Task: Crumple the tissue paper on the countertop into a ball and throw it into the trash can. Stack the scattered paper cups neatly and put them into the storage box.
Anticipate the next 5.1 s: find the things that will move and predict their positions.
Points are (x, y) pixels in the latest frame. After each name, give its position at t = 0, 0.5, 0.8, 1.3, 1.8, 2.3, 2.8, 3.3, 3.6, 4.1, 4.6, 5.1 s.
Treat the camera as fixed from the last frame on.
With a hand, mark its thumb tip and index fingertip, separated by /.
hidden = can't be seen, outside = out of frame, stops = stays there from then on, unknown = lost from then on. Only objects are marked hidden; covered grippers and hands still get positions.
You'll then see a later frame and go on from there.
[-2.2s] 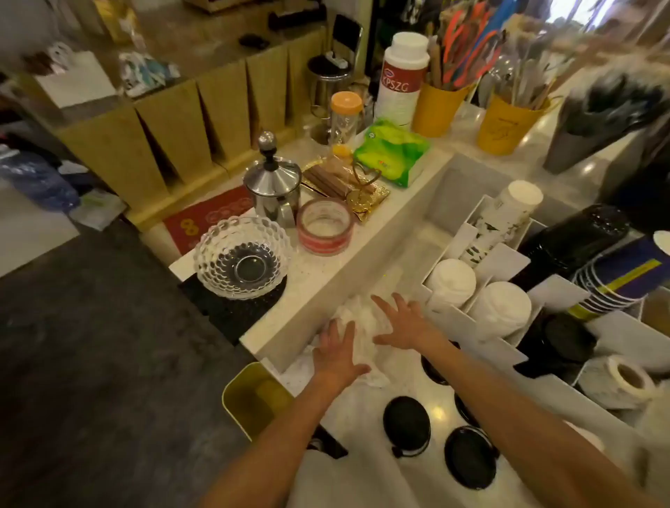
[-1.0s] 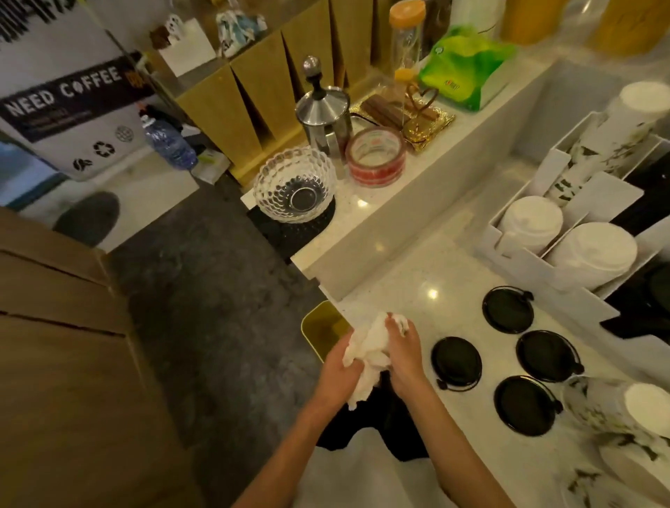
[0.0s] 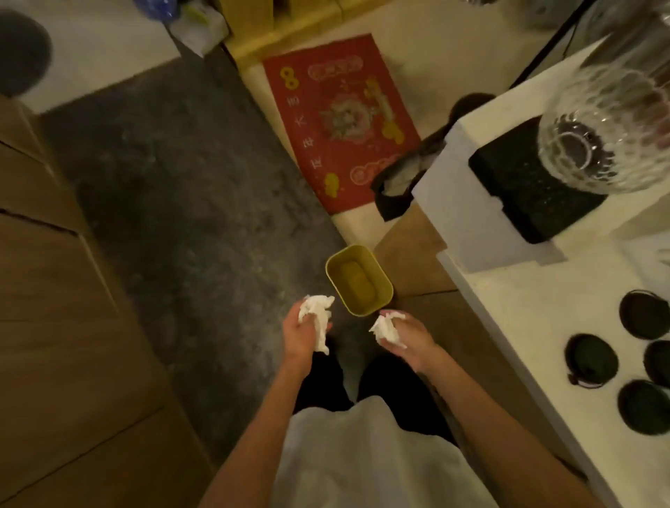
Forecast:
white tissue paper: (317, 317) (316, 335) (324, 315) (344, 278) (352, 283) stops
white tissue paper: (387, 329) (376, 353) (364, 316) (375, 293) (365, 292) stops
white floral paper cup: outside outside outside outside outside outside outside outside outside outside outside (642, 280)
left hand: (315, 318)/(319, 304) (306, 319)/(317, 320) (320, 293)/(322, 298) (343, 286)/(340, 272) (349, 292)/(350, 270) (317, 315)/(321, 299) (430, 322)/(436, 313) (555, 387)/(569, 383) (607, 364)/(619, 360) outside outside (645, 308)/(636, 279)
right hand: (391, 323)/(387, 316) (371, 336)/(366, 339) (358, 303)/(352, 303) (370, 291)/(367, 276) (358, 300)/(367, 274) (361, 318)/(364, 303) (473, 393)/(492, 368) (590, 501)/(602, 490) outside outside outside (630, 283)/(662, 255)

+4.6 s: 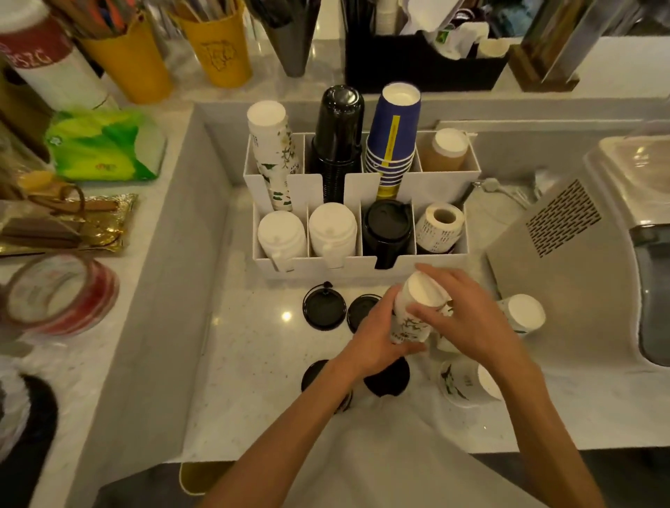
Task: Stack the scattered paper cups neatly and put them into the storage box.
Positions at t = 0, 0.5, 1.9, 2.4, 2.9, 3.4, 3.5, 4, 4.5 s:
white floral paper cup: (418, 308) (250, 339) (264, 328) (263, 347) hidden hidden hidden hidden hidden
white floral paper cup: (448, 337) (448, 337) (267, 299) (230, 337) (251, 330) (252, 333) (253, 329) (268, 326) (274, 326)
white floral paper cup: (470, 380) (470, 380) (470, 380) (470, 380) (470, 380) (470, 380) (470, 380) (469, 382) (392, 308)
left hand: (429, 343)/(407, 284) (285, 340)/(266, 323) (286, 349)/(247, 325) (283, 345)/(234, 319) (283, 343)/(239, 319) (284, 345)/(239, 321) (286, 343)/(237, 320) (289, 350)/(251, 336) (295, 349)/(257, 330)
right hand: (411, 305)/(417, 264) (237, 360)/(234, 317) (279, 308)/(298, 230) (249, 338)/(219, 300) (227, 330)/(248, 292) (240, 343)/(227, 296) (250, 339)/(245, 284) (486, 408)/(459, 352) (411, 294)/(408, 267)

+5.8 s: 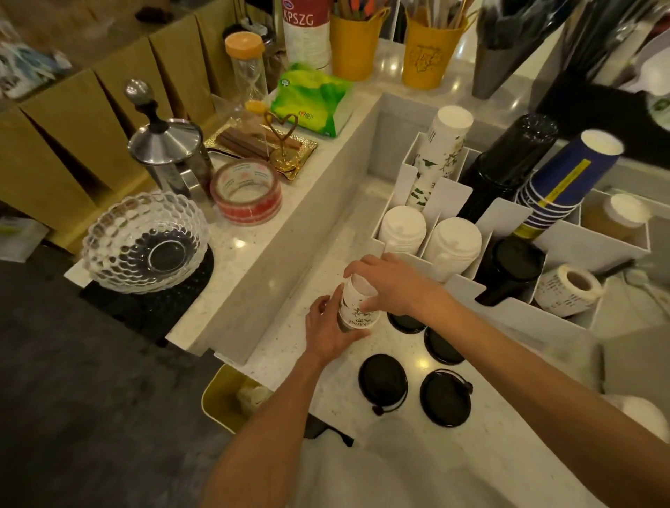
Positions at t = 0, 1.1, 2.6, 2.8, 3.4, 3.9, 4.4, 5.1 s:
white floral paper cup: (639, 417) (582, 389) (358, 316) (359, 311) (366, 297) (382, 220) (509, 17) (455, 110)
left hand: (371, 329)/(339, 289) (367, 327)/(341, 299) (372, 332)/(339, 294) (372, 330)/(339, 293) (370, 332)/(345, 295) (381, 267)/(371, 226) (422, 233)/(391, 203) (410, 242)/(395, 208)
right hand: (362, 307)/(344, 271) (590, 402)/(584, 353) (333, 297)/(325, 252) (335, 290)/(329, 253) (346, 324)/(370, 276) (363, 260)/(386, 207) (461, 72)/(513, 30) (423, 145)/(463, 120)

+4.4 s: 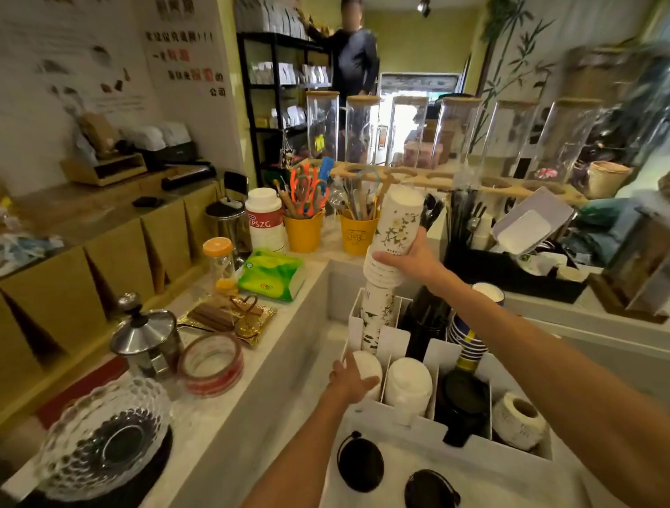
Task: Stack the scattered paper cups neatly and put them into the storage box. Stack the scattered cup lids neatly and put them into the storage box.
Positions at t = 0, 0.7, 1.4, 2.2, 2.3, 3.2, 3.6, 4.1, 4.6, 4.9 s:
white floral paper cup: (396, 228) (381, 277) stops
left hand: (378, 378)/(348, 350) (370, 387)/(352, 354) (370, 387)/(352, 355) (371, 388)/(352, 356) (372, 386)/(354, 356) outside outside (375, 495)/(391, 503) (356, 495)/(370, 499) (355, 490)/(367, 489)
right hand: (375, 258)/(405, 228) (363, 303)/(391, 280) (377, 271)/(376, 244) (376, 273)/(380, 247) (377, 275)/(381, 247) outside outside outside/(397, 476) outside outside

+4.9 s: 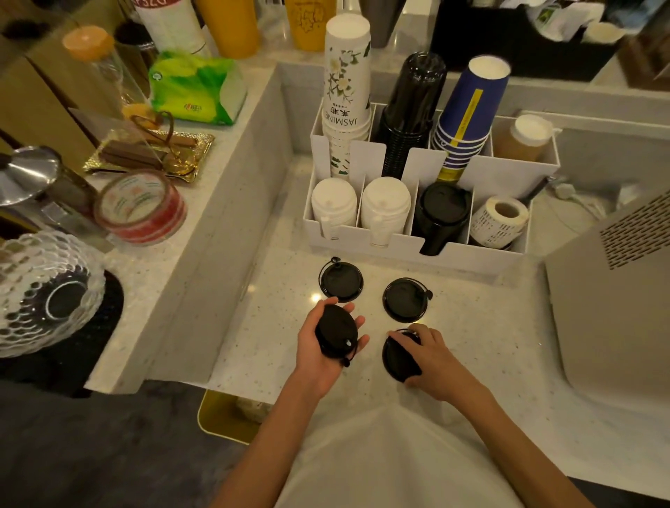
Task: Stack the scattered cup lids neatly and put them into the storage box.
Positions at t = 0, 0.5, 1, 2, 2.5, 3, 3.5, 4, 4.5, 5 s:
black cup lid: (402, 356) (360, 328) (363, 335) (336, 335) hidden hidden hidden hidden hidden hidden
black cup lid: (405, 300) (405, 300) (405, 300) (384, 309) (350, 331) (341, 330) (343, 332) (345, 338) (345, 336) (355, 330)
left hand: (332, 303)/(345, 300) (333, 294)/(365, 291) (345, 300)/(375, 303) (325, 305)/(344, 307) (336, 303)/(354, 300) (323, 301)/(348, 301) (328, 301)/(359, 307) (328, 302)/(365, 314) (330, 302)/(364, 312) (339, 298)/(367, 302)
right hand: (402, 381)/(393, 330) (347, 318)/(372, 315) (351, 321)/(373, 325) (368, 317)/(388, 283) (337, 316)/(361, 319) (342, 330)/(355, 308) (346, 353)/(342, 297) (349, 360)/(342, 302) (351, 357)/(344, 300) (342, 344)/(344, 299)

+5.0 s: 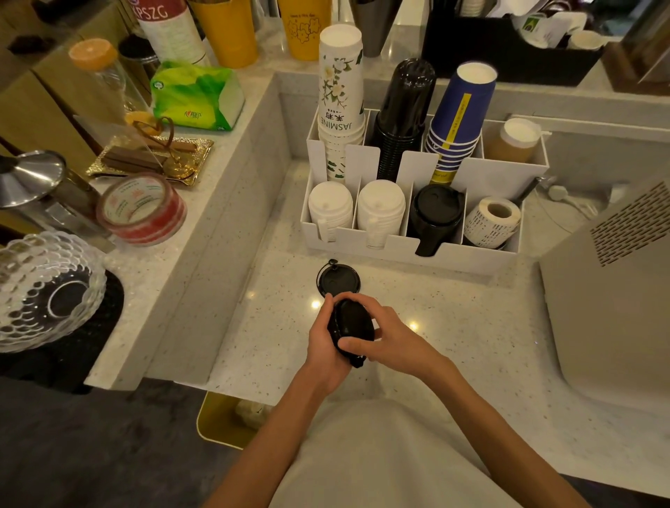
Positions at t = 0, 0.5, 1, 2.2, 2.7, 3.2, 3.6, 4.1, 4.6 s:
black cup lid: (352, 328) (355, 334) (296, 333) hidden hidden hidden hidden hidden hidden
black cup lid: (338, 280) (338, 280) (333, 283) (355, 317) (350, 326) (361, 308) (404, 226) (433, 203) (432, 208)
left hand: (336, 297)/(364, 302) (347, 302)/(368, 309) (287, 309)/(297, 303) (345, 286)/(365, 288) (333, 282)/(366, 300) (338, 268)/(371, 278) (353, 203)/(367, 200) (355, 209)/(322, 183) (356, 211)/(324, 185)
right hand: (339, 342)/(341, 297) (337, 346)/(342, 303) (347, 300)/(319, 274) (349, 291)/(372, 313) (343, 342)/(339, 285) (346, 310)/(362, 280) (379, 241)/(395, 200) (436, 227)/(423, 177) (443, 232)/(417, 185)

